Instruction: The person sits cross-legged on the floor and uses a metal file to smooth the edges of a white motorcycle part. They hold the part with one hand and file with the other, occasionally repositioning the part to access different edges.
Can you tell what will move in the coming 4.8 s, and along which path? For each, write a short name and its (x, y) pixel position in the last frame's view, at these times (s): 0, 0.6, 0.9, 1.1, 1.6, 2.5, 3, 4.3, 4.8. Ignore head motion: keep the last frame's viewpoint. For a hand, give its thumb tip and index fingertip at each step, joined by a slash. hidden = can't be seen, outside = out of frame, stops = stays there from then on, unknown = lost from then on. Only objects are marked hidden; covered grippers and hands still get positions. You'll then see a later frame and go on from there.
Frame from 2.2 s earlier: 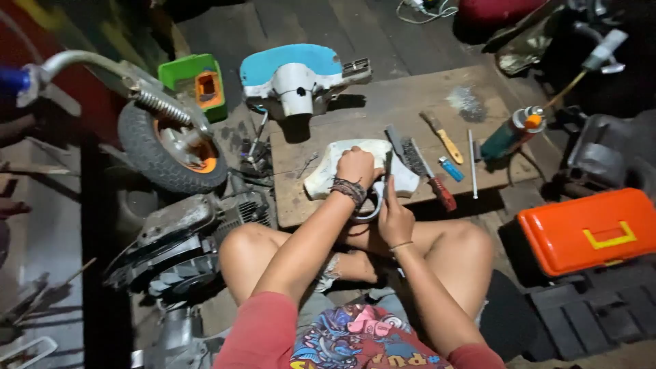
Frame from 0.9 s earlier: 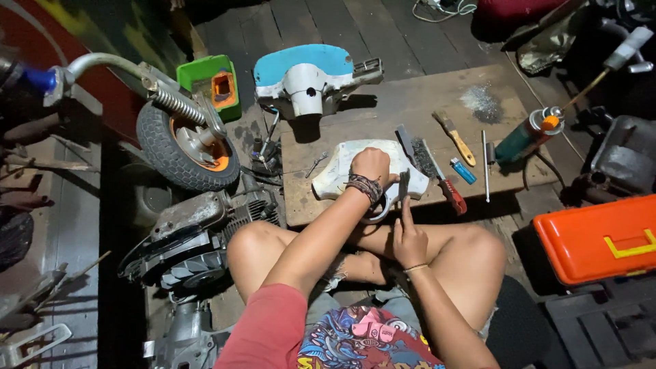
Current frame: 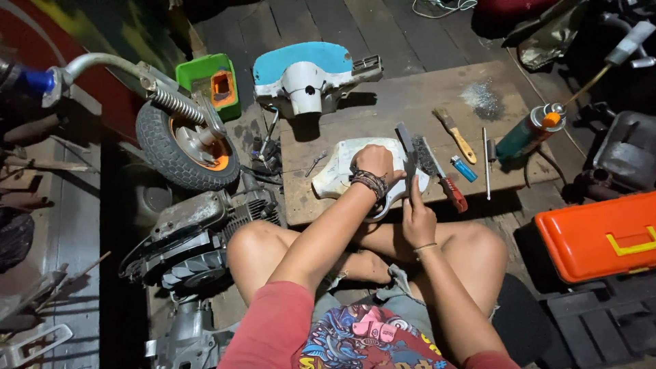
right hand: (408, 204)/(415, 177) (409, 213)/(415, 187) (409, 198)/(414, 172) (412, 208)/(416, 183) (415, 205)/(418, 178) (413, 202)/(417, 176) (410, 208)/(418, 182) (410, 218)/(418, 191) (408, 214)/(414, 186)

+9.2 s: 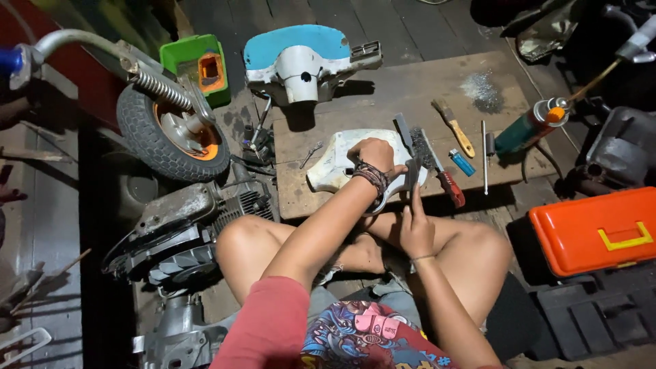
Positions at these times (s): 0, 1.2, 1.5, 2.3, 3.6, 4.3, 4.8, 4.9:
flat metal file: (413, 176) (412, 183) (407, 163) (405, 178) (392, 157) (385, 156) (382, 152) (384, 159)
left hand: (401, 162)/(368, 157) (403, 165)/(372, 159) (401, 163)/(371, 148) (398, 163)/(368, 146) (383, 162)/(367, 155) (377, 164)/(365, 157) stops
right hand: (408, 211)/(417, 184) (406, 219)/(414, 194) (404, 196)/(410, 171) (401, 214)/(407, 188) (391, 193)/(395, 165) (388, 194)/(387, 163) (385, 191)/(384, 159) (386, 197)/(385, 166)

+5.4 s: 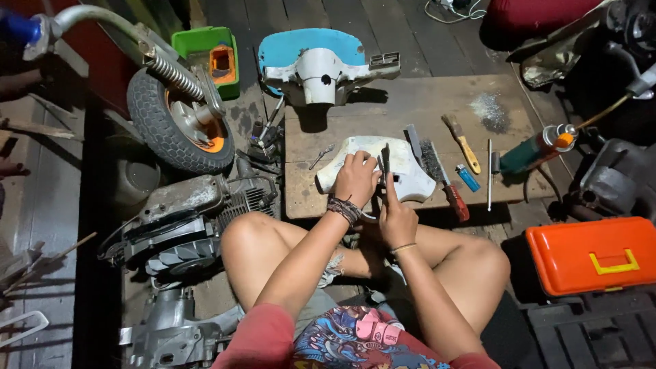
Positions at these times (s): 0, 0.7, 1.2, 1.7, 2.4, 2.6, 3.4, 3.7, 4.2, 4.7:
flat metal file: (387, 166) (382, 177) (378, 175) (377, 167) (378, 181) (376, 166) (376, 185) (371, 162) (372, 169) (369, 171)
left hand: (379, 173)/(371, 168) (373, 172)/(373, 169) (371, 172)/(371, 170) (371, 173)/(371, 171) (370, 173)/(372, 171) (369, 172)/(370, 171) (367, 173)/(370, 172) stops
right hand: (385, 205)/(389, 174) (383, 218)/(385, 186) (379, 216)/(382, 184) (377, 210)/(380, 176) (379, 223)/(381, 191) (378, 205)/(379, 174) (376, 227)/(378, 195) (373, 202)/(374, 170) (376, 210)/(375, 178) (376, 212)/(375, 178)

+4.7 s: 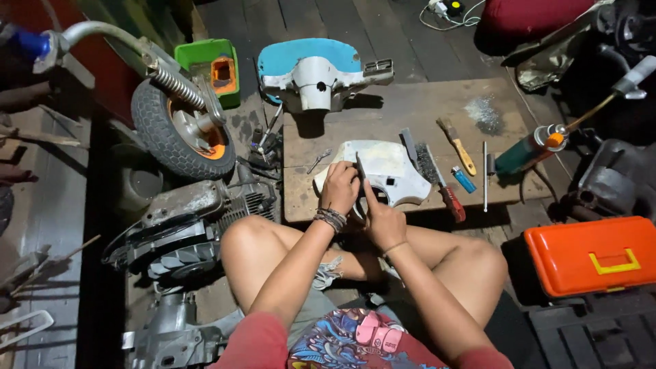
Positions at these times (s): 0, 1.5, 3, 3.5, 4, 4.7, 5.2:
flat metal file: (362, 172) (362, 184) (346, 175) (342, 170) (341, 168) (353, 181) (371, 185)
left hand: (356, 178)/(356, 176) (350, 177)/(351, 177) (342, 183)/(342, 183) (342, 183)/(343, 183) (341, 187)/(342, 185) (344, 182)/(342, 183) (354, 180)/(352, 173)
right hand: (369, 213)/(367, 179) (374, 226)/(368, 191) (358, 207)/(350, 179) (362, 202)/(348, 177) (361, 200)/(347, 176) (373, 216)/(359, 187) (382, 215)/(378, 193)

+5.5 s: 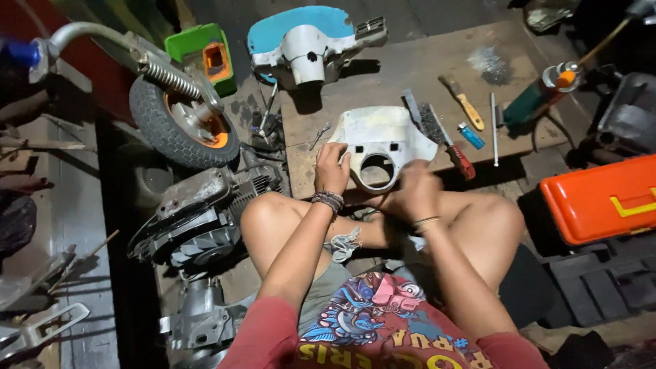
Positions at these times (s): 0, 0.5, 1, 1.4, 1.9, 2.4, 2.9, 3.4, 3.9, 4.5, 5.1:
white scooter handlebar cover: (376, 139) (377, 145) (374, 146) (371, 146) (369, 142) (369, 134) (368, 134) (370, 138) (370, 134) (372, 127) (373, 116)
flat metal file: (372, 155) (385, 156) (437, 150) (425, 144) (424, 134) (385, 134) (448, 110) (430, 119) (436, 116) stops
left hand: (350, 154)/(347, 147) (368, 160)/(363, 146) (372, 170)/(365, 151) (372, 171)/(364, 152) (369, 166)/(360, 148) (367, 157)/(360, 142) (368, 156)/(361, 142) (367, 157)/(361, 143) (364, 166)/(341, 145) (374, 183)/(365, 153) (382, 130)/(380, 126)
right hand: (404, 174)/(418, 165) (397, 187)/(394, 162) (430, 181)/(436, 157) (420, 185)/(423, 161) (422, 169)/(423, 151) (399, 162)/(397, 147) (455, 140)/(465, 125) (429, 152)/(437, 128) (384, 153)/(403, 127) (388, 146)/(408, 124) (424, 158)/(438, 143)

